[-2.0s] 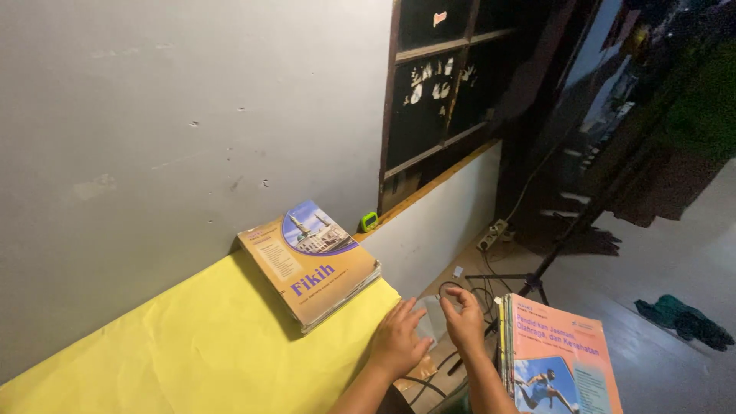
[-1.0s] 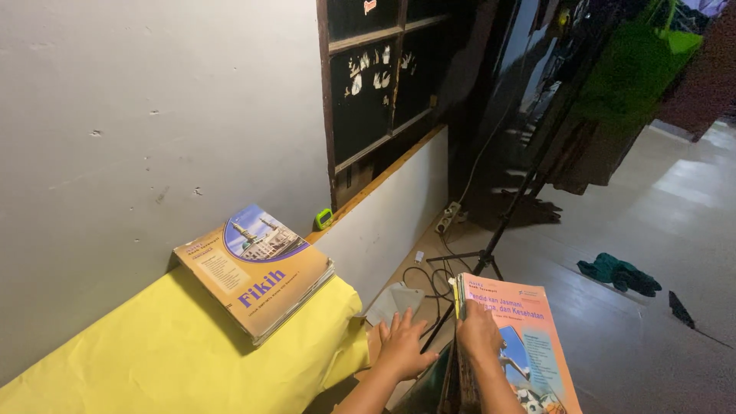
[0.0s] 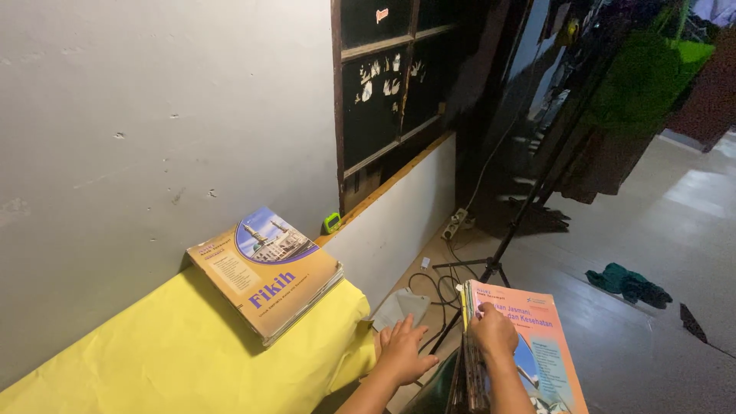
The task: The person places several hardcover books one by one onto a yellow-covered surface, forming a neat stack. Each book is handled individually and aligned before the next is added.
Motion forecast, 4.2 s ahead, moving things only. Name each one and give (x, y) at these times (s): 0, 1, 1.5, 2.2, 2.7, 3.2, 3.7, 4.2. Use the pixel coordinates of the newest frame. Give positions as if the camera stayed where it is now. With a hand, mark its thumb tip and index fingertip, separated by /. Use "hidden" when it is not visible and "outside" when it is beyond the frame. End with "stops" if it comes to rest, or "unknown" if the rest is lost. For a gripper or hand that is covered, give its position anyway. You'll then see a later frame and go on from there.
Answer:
orange sports textbook: (526, 354) (526, 354) (437, 313) (272, 270) (252, 273) (245, 267) stops
left hand: (436, 359)/(426, 328) (436, 359)/(426, 331) (429, 346)/(423, 305) (263, 290)/(236, 269) (294, 340)/(261, 298) (275, 326)/(261, 306) (281, 329)/(254, 302) (280, 330)/(255, 303)
right hand: (477, 317)/(480, 309) (483, 312)/(482, 306) (435, 291)/(440, 282) (341, 275)/(344, 257) (328, 265)/(321, 254) (328, 263)/(324, 249) (327, 262)/(324, 252) (323, 263)/(319, 257)

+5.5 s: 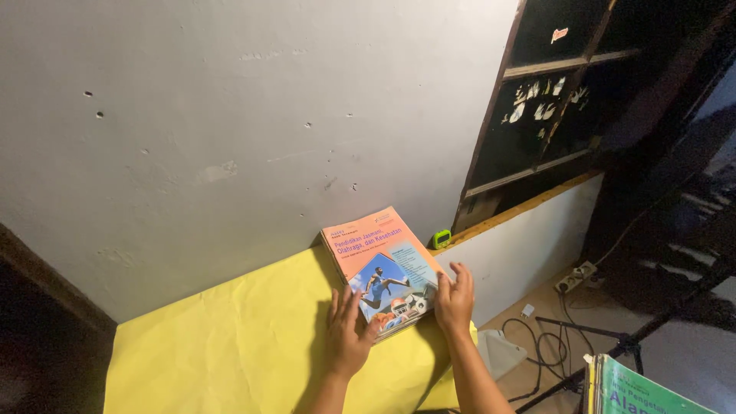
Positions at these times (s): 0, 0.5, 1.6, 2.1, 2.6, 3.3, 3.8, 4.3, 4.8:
left hand: (376, 318)/(359, 289) (377, 318)/(356, 290) (392, 339)/(376, 300) (387, 332)/(371, 299) (386, 331)/(374, 301) (380, 326)/(373, 302) (380, 327)/(370, 301) (419, 326)/(420, 311) (533, 405)/(525, 381)
right hand: (443, 275)/(449, 264) (441, 281)/(440, 273) (463, 277)/(460, 272) (448, 282)/(448, 279) (446, 280)/(444, 278) (452, 281)/(453, 275) (460, 278)/(461, 273) (500, 325)/(512, 317) (561, 372)/(567, 364)

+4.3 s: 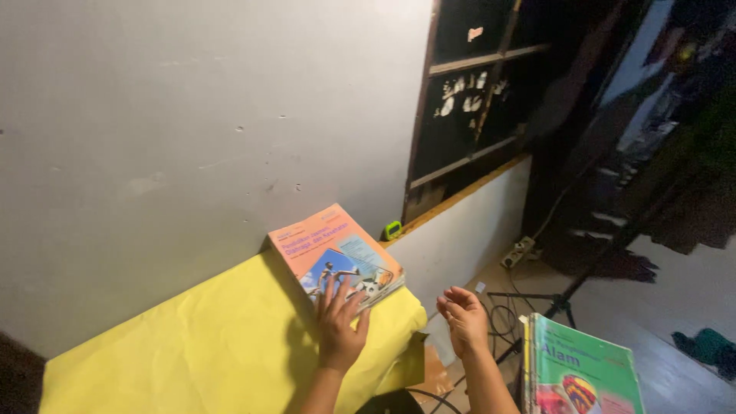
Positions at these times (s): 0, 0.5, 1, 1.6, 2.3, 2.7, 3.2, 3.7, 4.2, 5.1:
green science textbook: (584, 380) (584, 380) (597, 401) (584, 396) (515, 349) (440, 280) (346, 263) (327, 255) (323, 250) (319, 250)
left hand: (367, 309)/(366, 295) (473, 365)/(466, 345) (475, 381)/(467, 357) (482, 386)/(475, 365) (455, 351)/(461, 326) (387, 304)/(382, 280) (327, 283)/(297, 265) (345, 318)/(329, 289) stops
right hand: (443, 300)/(453, 291) (497, 333)/(502, 325) (541, 362)/(539, 343) (543, 359)/(541, 354) (494, 329)/(498, 315) (478, 322)/(476, 314) (395, 263)/(398, 252) (387, 261)/(382, 248) (385, 258)/(388, 252) (381, 259)/(381, 257)

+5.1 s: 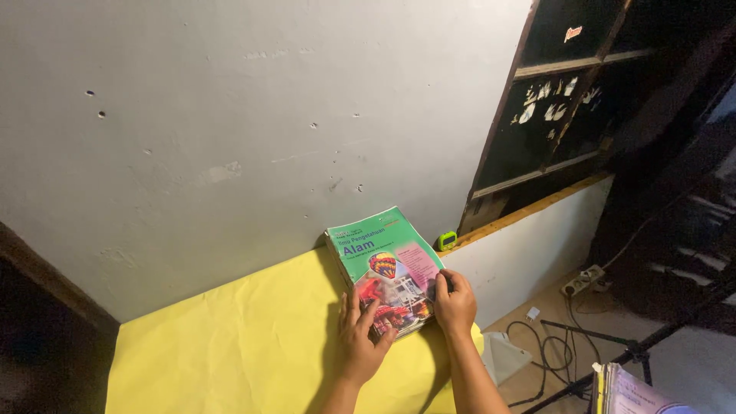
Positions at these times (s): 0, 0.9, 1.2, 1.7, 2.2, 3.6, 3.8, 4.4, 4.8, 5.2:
left hand: (394, 331)/(380, 300) (390, 329)/(374, 300) (391, 330)/(374, 300) (391, 328)/(373, 299) (394, 332)/(376, 298) (389, 329)/(378, 304) (384, 325)/(371, 301) (387, 326)/(380, 307) (492, 373)/(490, 348) outside/(536, 390)
right hand: (441, 277)/(439, 274) (441, 282)/(438, 276) (441, 281)/(439, 276) (440, 282)/(439, 276) (441, 282)/(439, 276) (440, 281)/(439, 275) (441, 282)/(440, 275) (508, 309)/(512, 302) (542, 354)/(541, 345) outside/(614, 404)

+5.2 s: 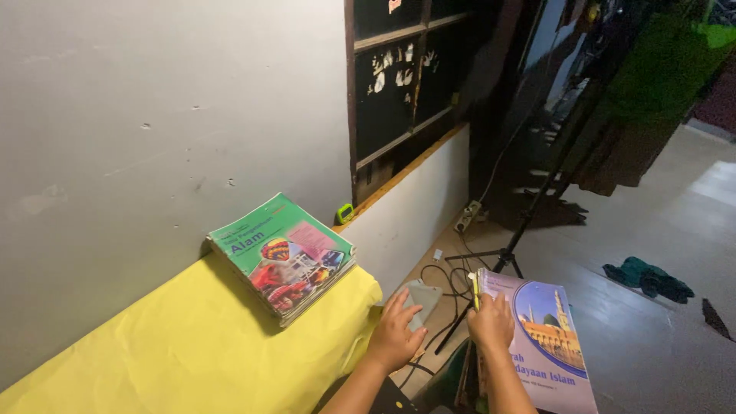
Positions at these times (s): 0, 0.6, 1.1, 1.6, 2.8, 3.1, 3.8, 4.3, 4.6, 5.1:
purple Islamic history textbook: (534, 344) (537, 336) (539, 338) (534, 336) (366, 259) (288, 256) (240, 246) (228, 241) stops
left hand: (424, 329)/(421, 308) (419, 335)/(416, 314) (430, 339)/(427, 323) (437, 341)/(434, 325) (348, 288)/(351, 278) (291, 281)/(281, 259) (295, 307)/(281, 288) (294, 307)/(284, 287) (297, 311)/(275, 285) (298, 319)/(278, 285)
right hand: (474, 313)/(481, 297) (491, 314)/(492, 299) (497, 312)/(499, 301) (479, 311)/(490, 304) (418, 285)/(430, 268) (369, 265)/(371, 249) (346, 251)/(342, 238) (342, 241)/(339, 232) (330, 240)/(330, 237) (331, 242)/(331, 239)

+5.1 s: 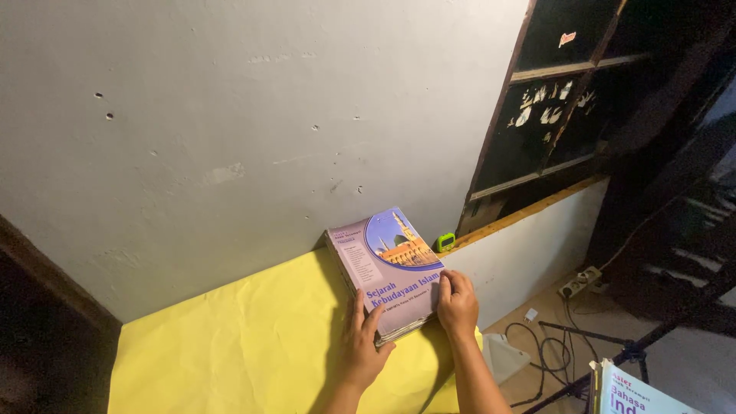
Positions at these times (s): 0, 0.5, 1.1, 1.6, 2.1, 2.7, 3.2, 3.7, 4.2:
left hand: (392, 345)/(383, 305) (399, 342)/(380, 307) (390, 333)/(382, 306) (391, 332)/(382, 308) (383, 326)/(370, 300) (384, 328)/(368, 301) (391, 332)/(369, 299) (390, 333)/(380, 306) (387, 330)/(378, 306)
right hand: (444, 278)/(442, 273) (444, 280)/(441, 274) (444, 283)/(441, 274) (445, 282)/(441, 274) (445, 282)/(442, 274) (444, 282)/(441, 274) (463, 289)/(462, 276) (457, 292)/(447, 284) (458, 293)/(449, 283)

